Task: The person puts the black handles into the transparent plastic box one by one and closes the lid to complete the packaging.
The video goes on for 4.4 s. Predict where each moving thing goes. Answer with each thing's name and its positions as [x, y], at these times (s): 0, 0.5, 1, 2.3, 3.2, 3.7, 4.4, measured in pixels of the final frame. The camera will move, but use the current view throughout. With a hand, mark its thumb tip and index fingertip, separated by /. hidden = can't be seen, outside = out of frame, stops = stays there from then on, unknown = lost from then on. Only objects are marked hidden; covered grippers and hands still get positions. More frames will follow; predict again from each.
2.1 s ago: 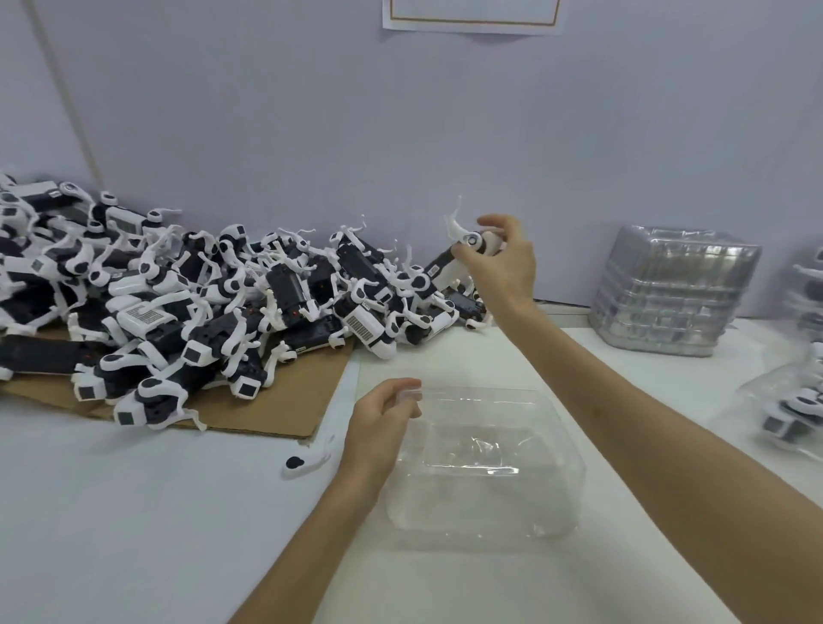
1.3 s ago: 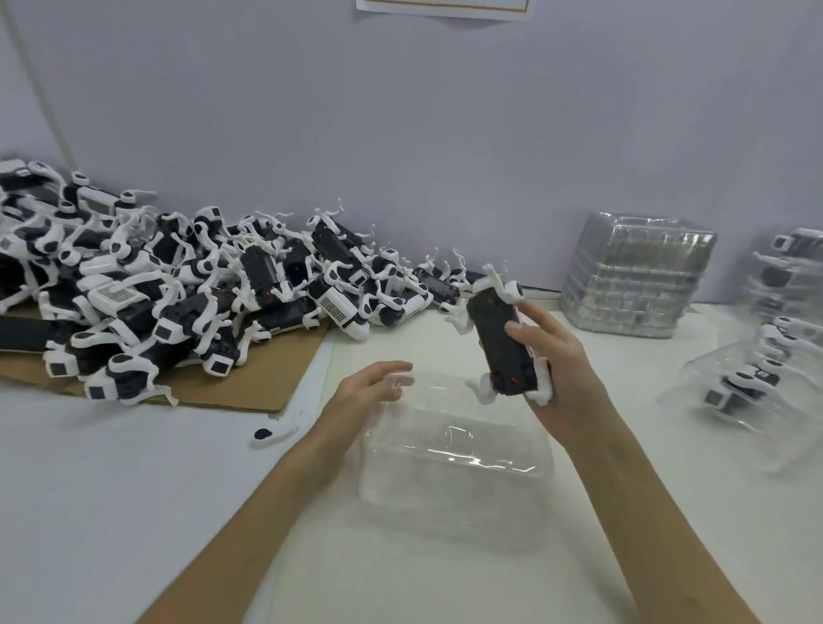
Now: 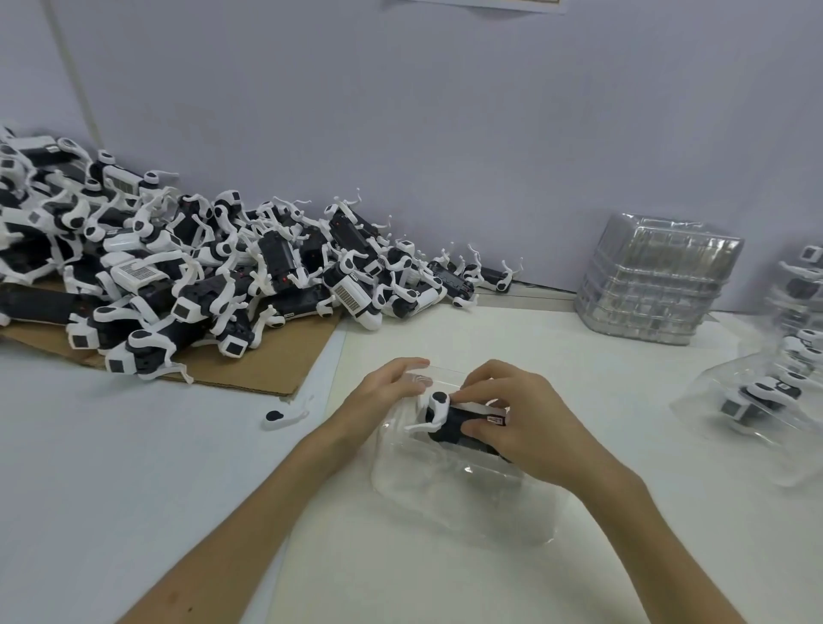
black and white robot dog toy: [463, 423] [466, 377] [466, 362] [448, 398] [454, 390] [448, 391] [551, 414]
clear plastic tray: [467, 463] [465, 383] [464, 368] [454, 425] [459, 423] [454, 423] [561, 439]
left hand: [425, 388]/[438, 366] [404, 351]/[409, 324] [428, 383]/[419, 354] [399, 383]/[411, 361] [434, 390]/[451, 404] [415, 399]/[449, 384] [409, 378]/[408, 353]
right hand: [465, 419]/[443, 405] [527, 350]/[506, 360] [525, 372]/[525, 333] [455, 406]/[488, 398] [453, 413]/[480, 407] [478, 340]/[470, 349] [538, 393]/[545, 409]

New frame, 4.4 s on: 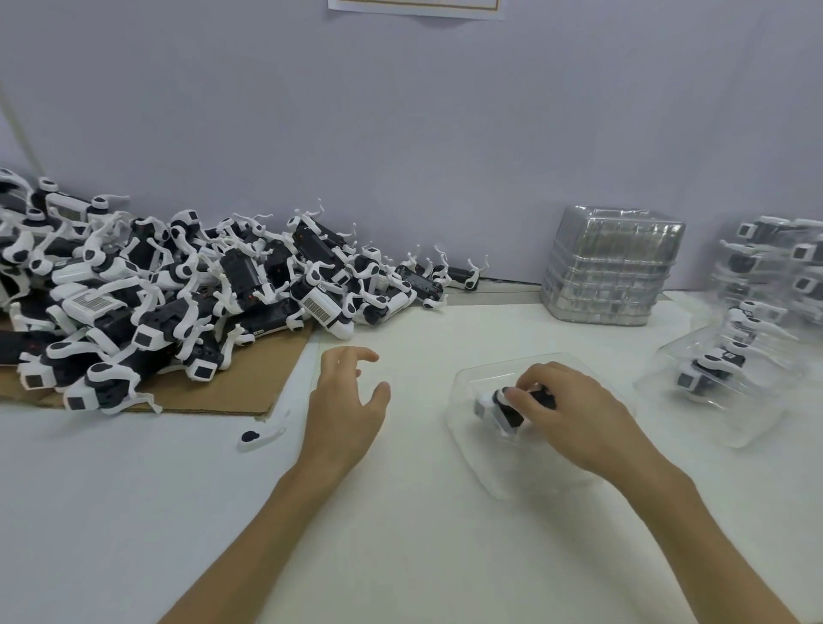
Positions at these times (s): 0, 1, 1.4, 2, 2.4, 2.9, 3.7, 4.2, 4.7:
black and white robot dog toy: [521, 404] [626, 354] [602, 352] stops
clear plastic tray: [534, 427] [623, 374] [609, 372] stops
clear plastic tray: hidden hidden hidden hidden hidden [611, 197] [461, 351] [389, 337] [426, 347]
clear plastic tray: hidden hidden hidden hidden hidden [611, 199] [461, 355] [389, 337] [426, 347]
clear plastic tray: hidden hidden hidden hidden hidden [611, 201] [461, 357] [386, 339] [424, 348]
left hand: [383, 383]/[380, 359] [383, 389]/[385, 366] [397, 412]/[391, 378] [397, 413]/[393, 377] [400, 440]/[387, 440] [402, 440]/[388, 438] [351, 380]/[352, 364] [344, 345]/[373, 343] [399, 369]/[424, 358]
right hand: [507, 385]/[515, 400] [557, 385]/[558, 352] [439, 423]/[425, 395] [450, 278]/[458, 254] [582, 232]/[613, 222] [572, 211]/[594, 199] [429, 401]/[436, 373] [438, 416]/[413, 380] [475, 346]/[451, 323]

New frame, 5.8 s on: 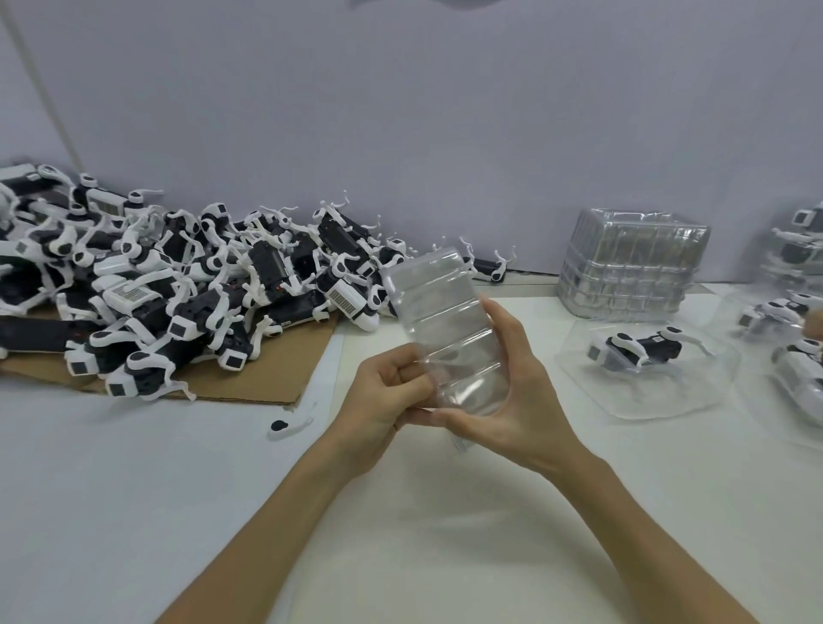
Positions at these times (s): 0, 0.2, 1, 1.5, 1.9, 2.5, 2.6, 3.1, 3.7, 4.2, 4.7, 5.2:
clear plastic tray: [446, 335] [444, 333] [446, 329] [439, 335] [447, 338] [685, 246] [671, 265] [518, 317] [520, 325] [526, 292] [533, 298] [533, 298]
clear plastic tray: [446, 335] [444, 333] [447, 329] [440, 335] [444, 339] [428, 345] [417, 355] [407, 386] [404, 383] [411, 386] [418, 371] [413, 332]
clear plastic tray: [444, 336] [442, 334] [444, 330] [437, 336] [443, 340] [426, 346] [416, 356] [406, 387] [403, 384] [410, 387] [417, 372] [412, 333]
left hand: [442, 382]/[460, 357] [442, 382]/[462, 347] [437, 372]/[455, 350] [440, 377]/[443, 361] [441, 385]/[450, 388] [410, 381]/[416, 374] [395, 375]/[402, 374] [354, 367]/[372, 375] [350, 367]/[372, 364] [348, 366]/[374, 362] [369, 347]/[383, 335] [397, 340]/[410, 323]
right hand: [433, 413]/[476, 299] [434, 407]/[476, 299] [455, 380]/[476, 300] [440, 392]/[467, 310] [455, 387]/[477, 313] [647, 294]/[709, 255] [631, 314]/[666, 272] [507, 350]/[522, 290] [506, 337]/[497, 314] [529, 304]/[526, 286] [436, 337]/[426, 349] [477, 368]/[460, 354]

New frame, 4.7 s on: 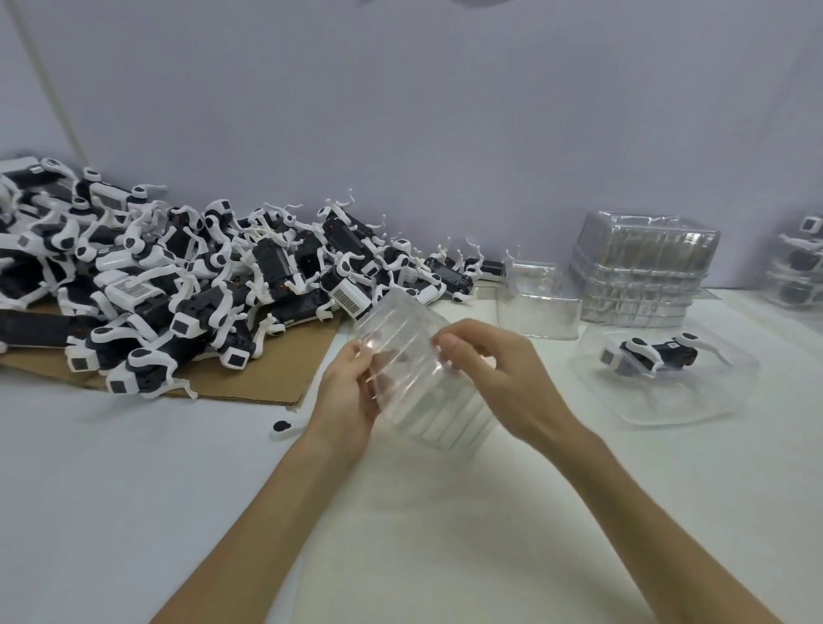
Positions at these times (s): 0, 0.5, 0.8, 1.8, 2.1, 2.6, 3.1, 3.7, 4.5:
clear plastic tray: [424, 373] [421, 334] [431, 336] [430, 338] [432, 340] [429, 342] [442, 336] [468, 330] [594, 278]
clear plastic tray: [423, 374] [419, 335] [429, 337] [427, 339] [429, 341] [426, 342] [439, 336] [462, 334] [426, 347]
left hand: [374, 348]/[389, 336] [404, 341]/[417, 324] [405, 350]/[419, 339] [408, 350]/[422, 340] [426, 354]/[433, 345] [432, 357]/[420, 366] [429, 366]/[453, 360] [441, 352]/[462, 353] [376, 360]/[387, 357]
right hand: [445, 339]/[433, 351] [485, 371]/[468, 357] [506, 330]/[496, 309] [444, 368]/[452, 342] [453, 371]/[459, 357] [449, 375]/[455, 359] [461, 360]/[461, 348] [488, 346]/[485, 331] [604, 326]/[609, 272]

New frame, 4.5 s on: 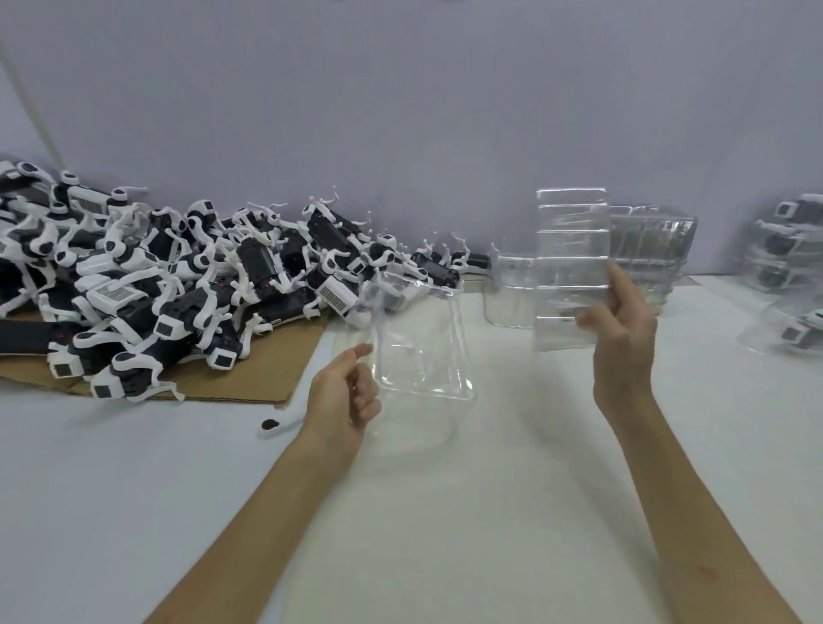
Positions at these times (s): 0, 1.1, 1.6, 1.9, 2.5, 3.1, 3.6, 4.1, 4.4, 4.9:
clear plastic tray: [572, 268] [525, 274] [514, 291] stops
clear plastic tray: [411, 341] [424, 357] [423, 355] [433, 341] [494, 404] [442, 385] [441, 403] [439, 402] [432, 409] [446, 405]
black and white robot dog toy: [338, 296] [338, 296] [338, 296] [338, 296] [338, 296] [338, 296] [338, 296] [333, 298] [335, 293] [447, 249]
left hand: [362, 356]/[372, 353] [373, 369]/[378, 364] [368, 367]/[374, 357] [374, 356]/[371, 349] [385, 338]/[396, 331] [371, 335]/[370, 332] [381, 357]/[378, 337] stops
right hand: [582, 314]/[587, 261] [499, 304]/[508, 262] [454, 327]/[480, 274] [461, 354]/[476, 338] [515, 379]/[490, 351] [496, 346]/[489, 325] [503, 320]/[496, 311] [343, 314]/[363, 280] [352, 309]/[359, 287] [482, 249]/[483, 231]

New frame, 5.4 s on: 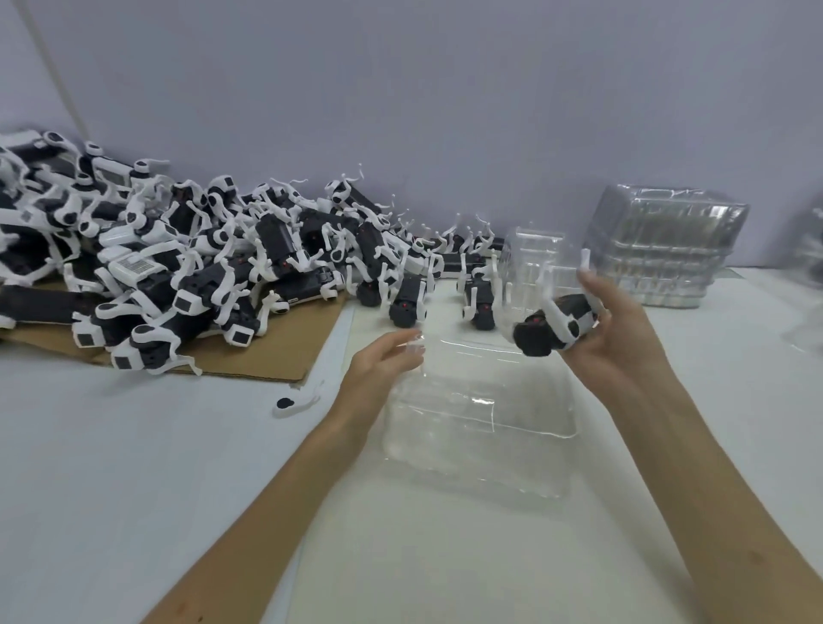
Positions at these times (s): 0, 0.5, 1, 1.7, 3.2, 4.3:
clear plastic tray: [481, 414] [487, 423] [474, 431] [476, 415] [422, 328] [437, 338]
black and white robot dog toy: [563, 322] [542, 335] [476, 374] [471, 376] [428, 317] [450, 324]
left hand: [424, 355]/[428, 335] [438, 361]/[437, 326] [426, 367]/[420, 342] [426, 357]/[422, 335] [418, 330]/[343, 298] [437, 338]/[370, 297]
right hand: [571, 275]/[567, 281] [529, 309]/[549, 268] [480, 393]/[444, 345] [492, 391]/[443, 358] [448, 347]/[455, 335] [455, 353]/[467, 343]

